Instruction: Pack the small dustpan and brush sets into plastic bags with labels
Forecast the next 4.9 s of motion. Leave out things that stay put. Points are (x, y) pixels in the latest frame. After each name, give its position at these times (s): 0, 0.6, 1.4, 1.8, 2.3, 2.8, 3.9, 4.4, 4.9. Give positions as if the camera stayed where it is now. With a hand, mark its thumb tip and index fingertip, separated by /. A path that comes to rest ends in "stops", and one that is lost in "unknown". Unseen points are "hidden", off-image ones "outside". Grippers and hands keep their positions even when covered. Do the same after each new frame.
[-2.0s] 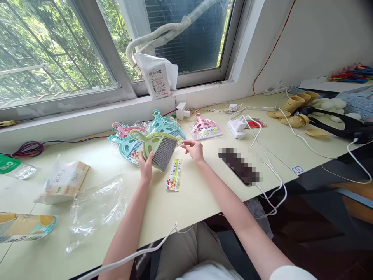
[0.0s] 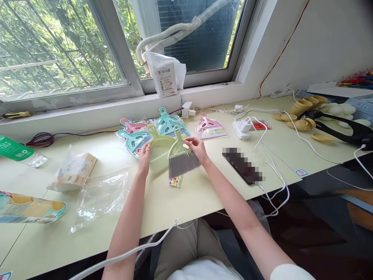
green dustpan: (160, 151) (178, 156) (175, 156) (164, 146) (157, 143) (169, 144) (165, 143) (164, 142) (167, 141)
green brush with gray bristles: (182, 156) (179, 159) (176, 158) (165, 147) (159, 143) (169, 144) (166, 143) stops
colorful paper label: (176, 178) (176, 178) (176, 178) (176, 178) (175, 176) (170, 158) (166, 152) stops
left hand: (151, 145)/(152, 142) (172, 152)/(173, 144) (171, 152)/(172, 148) (156, 147)/(156, 145) (150, 147)/(148, 145) (168, 154)/(165, 146) (163, 151)/(159, 146) (162, 151)/(158, 143) (166, 152)/(162, 144)
right hand: (185, 141)/(184, 141) (181, 146)/(180, 141) (180, 146)/(181, 145) (185, 142)/(181, 140) (179, 165)/(177, 162) (183, 145)/(183, 144) (192, 139)/(190, 140) (186, 140)/(183, 146) (176, 150)/(177, 143)

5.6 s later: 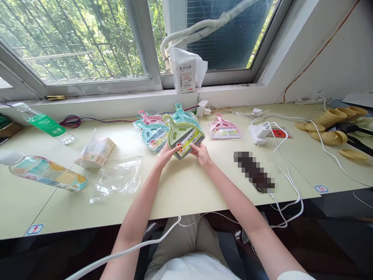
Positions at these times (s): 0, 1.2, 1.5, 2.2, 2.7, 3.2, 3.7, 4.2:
green dustpan: (183, 135) (195, 133) (182, 143) (181, 147) (179, 145) (178, 141) (180, 138) (181, 138)
green brush with gray bristles: (184, 135) (195, 133) (183, 143) (181, 147) (179, 145) (178, 141) (180, 138) (182, 138)
colorful paper label: (188, 142) (198, 138) (188, 147) (186, 150) (182, 148) (183, 145) (184, 145) (186, 144)
clear plastic bag: (117, 178) (149, 133) (147, 135) (144, 139) (154, 132) (158, 134) (161, 138) (166, 140)
left hand: (179, 145)/(178, 138) (158, 146)/(160, 141) (154, 146)/(157, 143) (150, 145)/(153, 145) (163, 145)/(165, 145) (153, 138)/(155, 132) (173, 146)/(174, 142) (178, 148)/(177, 141)
right hand: (191, 144)/(191, 142) (201, 140)/(203, 139) (191, 147)/(191, 144) (189, 149)/(189, 147) (184, 149)/(185, 147) (186, 148)/(186, 146) (187, 147)/(187, 146) (188, 146)/(189, 145)

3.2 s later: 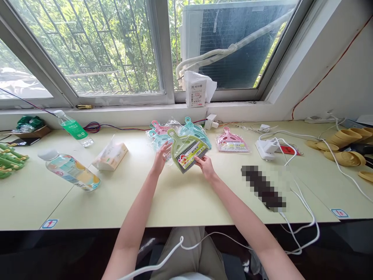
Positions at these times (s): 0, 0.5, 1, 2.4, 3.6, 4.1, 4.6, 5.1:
green dustpan: (187, 149) (189, 147) (190, 147) (197, 147) (197, 147) (194, 146) stops
green brush with gray bristles: (188, 149) (190, 147) (191, 147) (198, 148) (197, 147) (194, 146) stops
colorful paper label: (192, 154) (193, 154) (195, 153) (200, 157) (200, 152) (196, 150) stops
clear plastic bag: (170, 142) (172, 146) (177, 148) (188, 145) stops
left hand: (165, 145)/(167, 140) (183, 154)/(184, 150) (187, 156)/(186, 150) (192, 158)/(177, 146) (195, 159)/(191, 152) (191, 159)/(186, 150) (186, 156)/(184, 148) (188, 158)/(183, 146)
right hand: (195, 156)/(194, 155) (195, 156)/(195, 155) (197, 155)/(197, 154) (208, 150)/(208, 152) (204, 153)/(207, 151) (198, 156)/(202, 149) stops

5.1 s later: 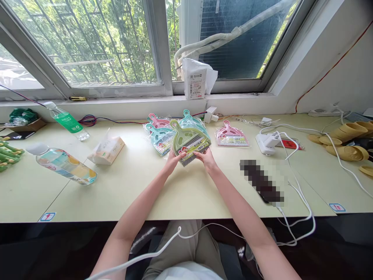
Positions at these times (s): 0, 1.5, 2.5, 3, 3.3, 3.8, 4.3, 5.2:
green dustpan: (189, 142) (178, 142) (192, 138) (203, 136) (233, 135) (233, 131) stops
green brush with gray bristles: (189, 142) (179, 142) (192, 139) (203, 136) (233, 135) (233, 131) stops
colorful paper label: (193, 147) (181, 146) (193, 146) (203, 143) (234, 139) (233, 136) stops
clear plastic bag: (185, 142) (179, 145) (192, 140) (203, 136) (233, 135) (233, 131) stops
teal dustpan: (192, 124) (192, 124) (192, 124) (192, 124) (192, 124) (192, 124) (189, 131) (183, 143)
teal brush with blue bristles: (193, 125) (193, 125) (193, 125) (193, 125) (193, 125) (193, 125) (189, 133) (184, 143)
colorful paper label: hidden hidden hidden hidden (192, 142) (192, 142) (193, 141) (185, 155)
clear plastic bag: (193, 125) (193, 125) (193, 125) (193, 125) (193, 125) (193, 125) (189, 132) (182, 145)
left hand: (186, 153)/(181, 140) (172, 148)/(171, 146) (185, 151)/(183, 147) (182, 152)/(181, 144) (177, 155)/(179, 149) (176, 155)/(179, 152) (177, 154)/(179, 151) (173, 144)/(174, 142)
right hand: (193, 152)/(199, 144) (198, 151)/(192, 148) (206, 143)/(210, 136) (212, 143)/(215, 135) (241, 140)/(247, 133) (240, 139)/(249, 135) (205, 136)/(207, 134) (200, 141)/(200, 136)

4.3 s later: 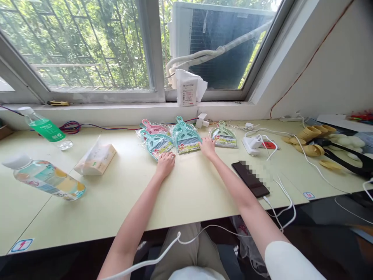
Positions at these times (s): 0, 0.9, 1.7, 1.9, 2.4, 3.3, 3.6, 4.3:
teal dustpan: (186, 137) (182, 148) (184, 145) (177, 149) (174, 156) (178, 150) (182, 153) (194, 162)
teal brush with blue bristles: (187, 138) (183, 149) (185, 146) (179, 150) (176, 156) (180, 150) (184, 154) (193, 163)
colorful paper label: (189, 146) (184, 160) (188, 153) (183, 157) (182, 161) (197, 148) (210, 152) (216, 157)
clear plastic bag: (186, 138) (181, 151) (182, 148) (174, 150) (171, 155) (135, 152) stops
left hand: (174, 159)/(176, 157) (171, 150)/(171, 148) (166, 146)/(169, 147) (154, 144)/(157, 145) (160, 146)/(158, 147) (171, 149)/(169, 144) unknown
right hand: (200, 141)/(201, 139) (197, 146)/(196, 141) (188, 150)/(192, 147) (185, 153)/(188, 148) (182, 160)/(182, 151) (196, 147)/(197, 144) (213, 153)/(211, 148) (192, 150)/(190, 157)

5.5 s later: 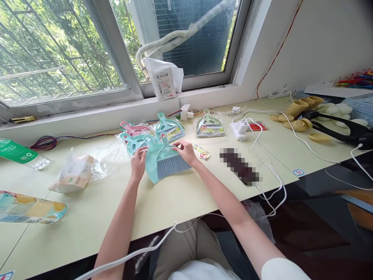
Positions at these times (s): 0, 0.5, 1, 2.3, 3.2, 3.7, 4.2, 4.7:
teal dustpan: (157, 161) (170, 167) (173, 167) (163, 155) (162, 155) (163, 154) (158, 149) (160, 150)
teal brush with blue bristles: (170, 159) (171, 167) (174, 167) (164, 157) (162, 156) (164, 155) (159, 150) (160, 151)
colorful paper label: (200, 152) (200, 152) (200, 152) (192, 148) (176, 154) (169, 161) (164, 155) (166, 156)
left hand: (147, 151)/(148, 148) (165, 161)/(161, 151) (167, 159)/(164, 150) (158, 158)/(157, 154) (158, 156)/(156, 151) (164, 161)/(157, 150) (155, 156)/(150, 148) (155, 156)/(152, 149)
right hand: (172, 148)/(171, 147) (173, 153)/(173, 152) (170, 156)/(171, 149) (190, 147)/(185, 146) (176, 146)/(179, 147) (175, 148)/(178, 152) (166, 154)/(168, 150) (165, 156)/(168, 152)

